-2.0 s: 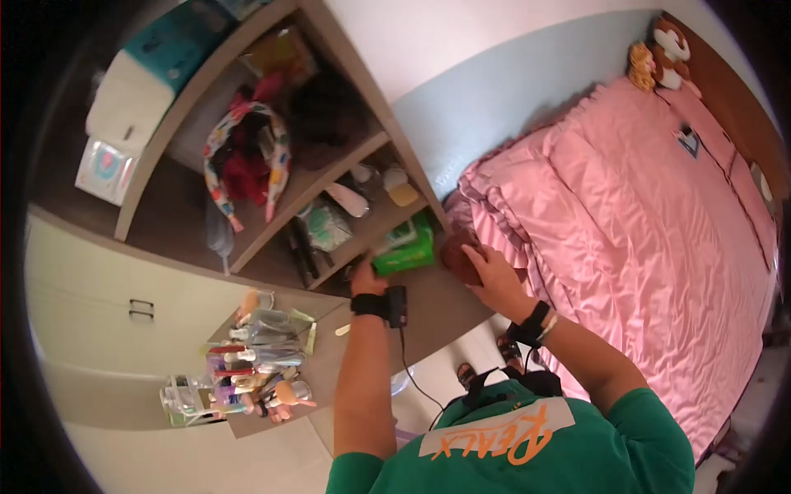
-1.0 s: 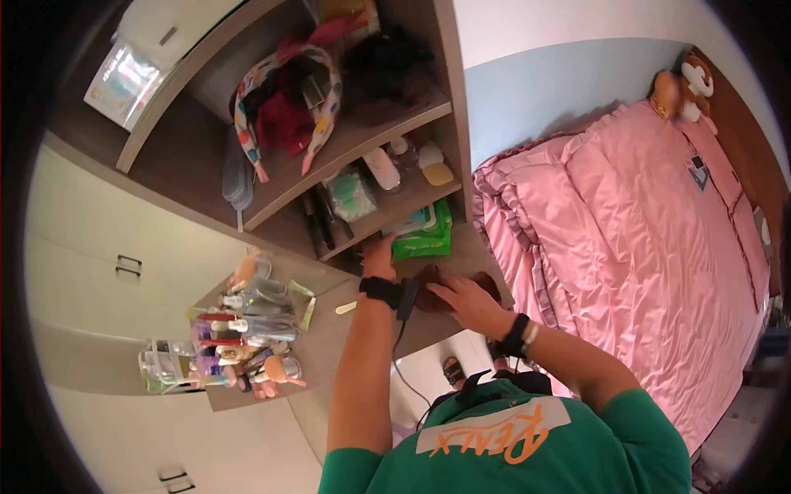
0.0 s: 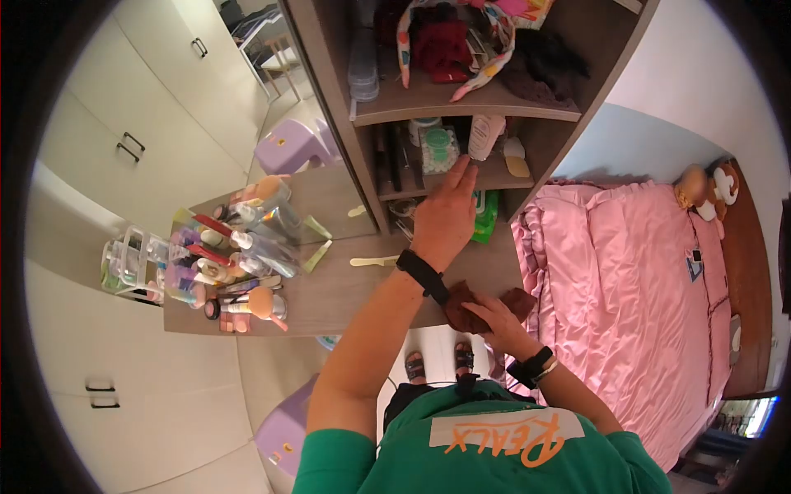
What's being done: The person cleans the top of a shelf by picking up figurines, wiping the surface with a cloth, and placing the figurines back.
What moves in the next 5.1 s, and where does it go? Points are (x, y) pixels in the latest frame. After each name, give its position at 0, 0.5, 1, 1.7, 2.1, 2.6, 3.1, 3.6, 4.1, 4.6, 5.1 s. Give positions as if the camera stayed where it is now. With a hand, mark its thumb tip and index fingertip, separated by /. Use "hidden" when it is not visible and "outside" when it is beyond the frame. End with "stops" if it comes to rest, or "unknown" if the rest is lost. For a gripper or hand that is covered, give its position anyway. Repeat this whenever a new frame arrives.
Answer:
brown cloth: (476, 309) (473, 308) (476, 309) (486, 294) (476, 281) (412, 330) (363, 399) (350, 429) (374, 416) stops
clear cotton swab box with green label: (439, 149) (439, 149) (439, 149) (439, 149) (439, 149) (439, 149) (439, 149) (426, 143) (457, 269) stops
left hand: (471, 202)/(471, 169) (461, 203)/(463, 169) (494, 185)/(494, 146) (491, 206)/(500, 164) (394, 336)/(397, 318) (413, 349)/(391, 324) (341, 399)/(333, 385) (329, 436)/(319, 422) (353, 423)/(342, 409) (357, 430)/(345, 418) (353, 429)/(341, 416)
right hand: (479, 335)/(466, 303) (475, 337)/(466, 302) (480, 332)/(467, 303) (492, 319)/(487, 287) (478, 302)/(466, 279) (421, 354)/(403, 317) (430, 164)/(444, 129) (414, 163)/(431, 133) (455, 287)/(459, 256) (455, 287)/(462, 255) (419, 185)/(417, 171)

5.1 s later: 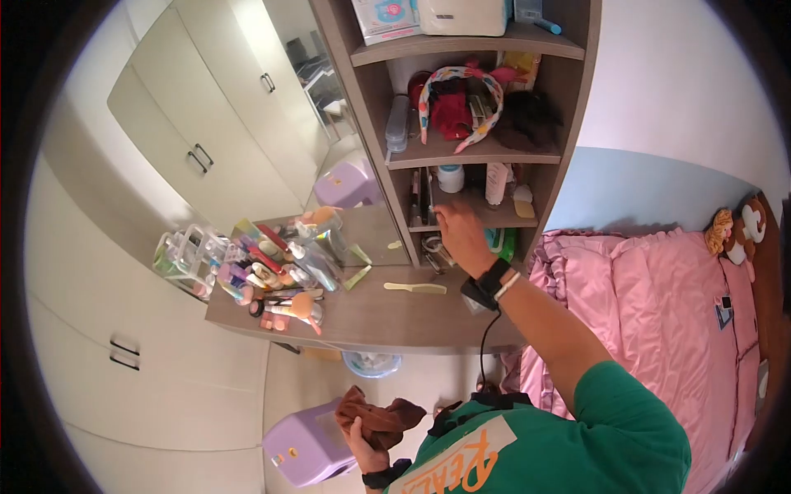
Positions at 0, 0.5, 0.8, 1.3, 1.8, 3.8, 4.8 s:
brown cloth: (377, 419) (363, 427) (364, 422) (367, 423) (370, 425) hidden hidden
left hand: (356, 420)/(349, 409) (342, 429)/(335, 420) (343, 424)/(336, 414) (347, 423)/(342, 413) (349, 424)/(345, 416) unknown
right hand: (439, 219)/(438, 209) (423, 213)/(425, 199) (427, 209)/(429, 200) (429, 206)/(431, 199) (415, 204)/(421, 187) unknown

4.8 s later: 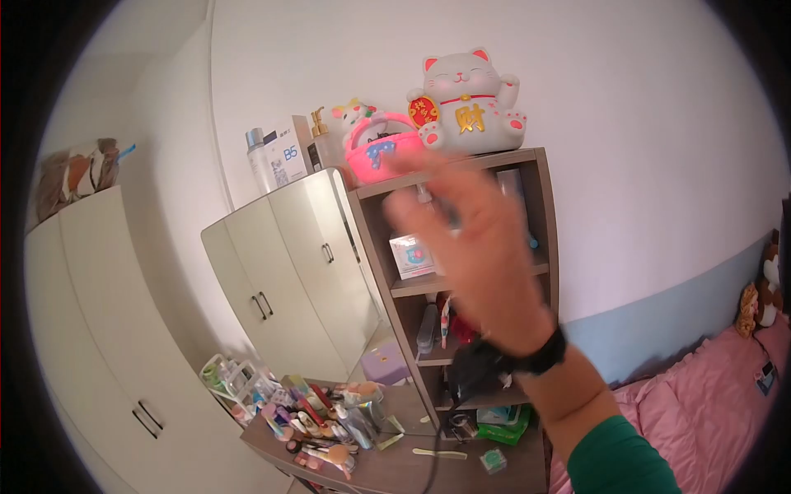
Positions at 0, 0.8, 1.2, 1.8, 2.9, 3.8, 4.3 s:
brown cloth: hidden hidden (392, 448) (328, 411) (473, 143) (501, 120) (496, 146)
white lucky cat figurine: (467, 106) (466, 107) (465, 108) (470, 106) (650, 57) (709, 138) (701, 161)

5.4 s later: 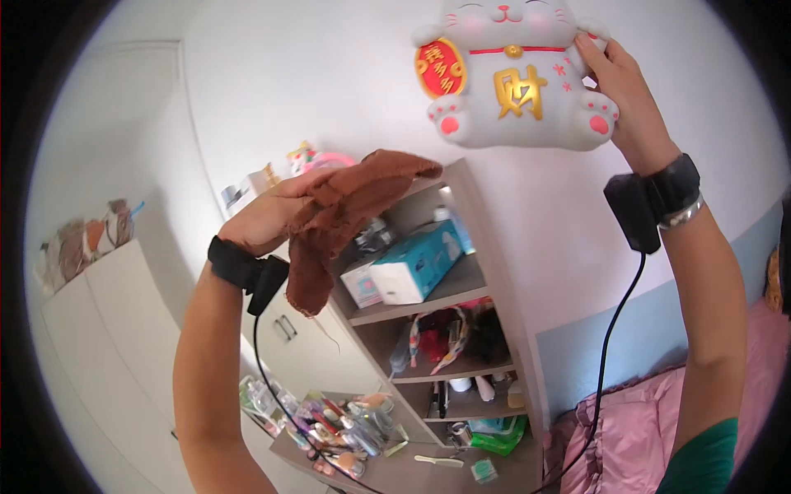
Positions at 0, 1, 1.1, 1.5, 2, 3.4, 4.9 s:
brown cloth: (346, 212) (241, 307) (239, 313) (235, 330) (247, 329) (238, 349) (222, 366)
white lucky cat figurine: (517, 67) (403, 110) (403, 112) (397, 122) (400, 124) (391, 125) (391, 125)
rabbit figurine with pink basket: (319, 167) (319, 167) (319, 167) (319, 167) (319, 167) (310, 190) (307, 188)
left hand: (322, 204)/(347, 171) (224, 294)/(240, 275) (220, 299)/(235, 281) (220, 322)/(233, 300) (231, 320)/(241, 301) (221, 343)/(230, 323) (210, 364)/(214, 360)
right hand: (580, 38)/(566, 39) (428, 71)/(444, 72) (428, 74)/(442, 73) (420, 82)/(427, 83) (421, 96)/(434, 92) (295, 197)/(292, 180) (323, 208)/(308, 187)

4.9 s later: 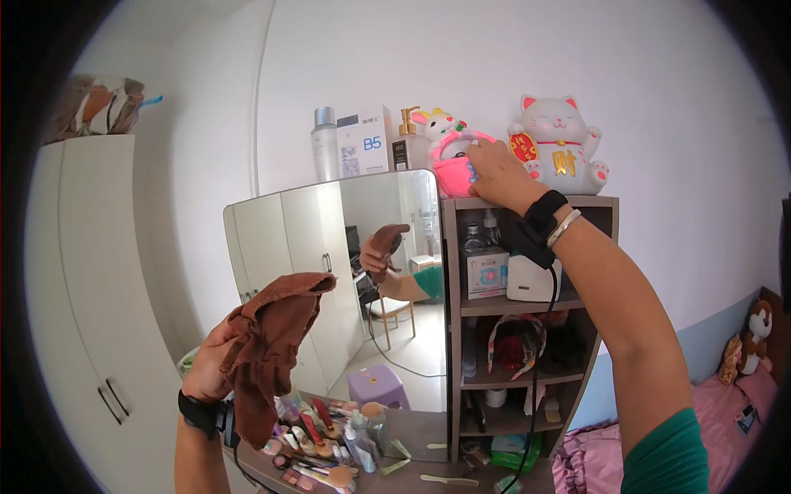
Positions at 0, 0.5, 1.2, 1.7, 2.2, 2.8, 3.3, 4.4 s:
brown cloth: (269, 343) (269, 345) (269, 352) (292, 356) (306, 353) (306, 357) (295, 367) (319, 351)
rabbit figurine with pink basket: (457, 158) (457, 157) (467, 158) (471, 158) (472, 158) (467, 159) (467, 156) (547, 157)
left hand: (247, 336)/(256, 331) (244, 335)/(259, 317) (247, 345)/(251, 346) (270, 345)/(279, 325) (279, 349)/(293, 325) (280, 357)/(292, 330) (270, 368)/(280, 340) (298, 344)/(315, 318)
right hand: (475, 185)/(470, 157) (475, 183)/(473, 160) (478, 135)/(479, 127) (479, 135)/(483, 130) (486, 137)/(479, 128) (476, 134)/(480, 129) (476, 129)/(477, 127) (571, 123)/(564, 110)

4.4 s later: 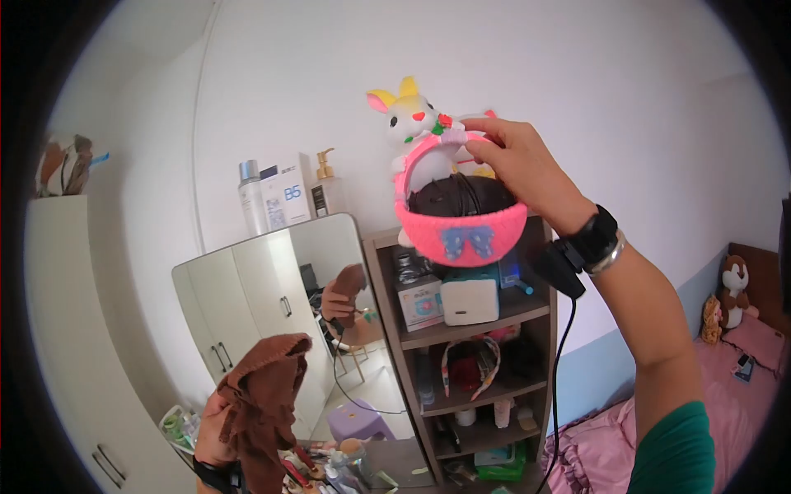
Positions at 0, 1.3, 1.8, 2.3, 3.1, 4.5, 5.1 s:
brown cloth: (265, 401) (391, 197) (387, 190) (413, 213) (424, 214) (412, 206) (413, 215)
rabbit figurine with pink basket: (452, 183) (621, 312) (636, 314) (651, 318) (629, 307) (635, 319) (626, 323)
left hand: (244, 397)/(257, 372) (390, 198)/(400, 183) (385, 193)/(394, 178) (417, 228)/(428, 218) (405, 229)/(426, 207) (401, 176)/(406, 183) (401, 202)/(410, 197)
right hand: (471, 142)/(468, 128) (649, 299)/(645, 275) (669, 304)/(666, 279) (679, 306)/(676, 283) (658, 297)/(653, 273) (662, 305)/(657, 284) (654, 310)/(648, 290)

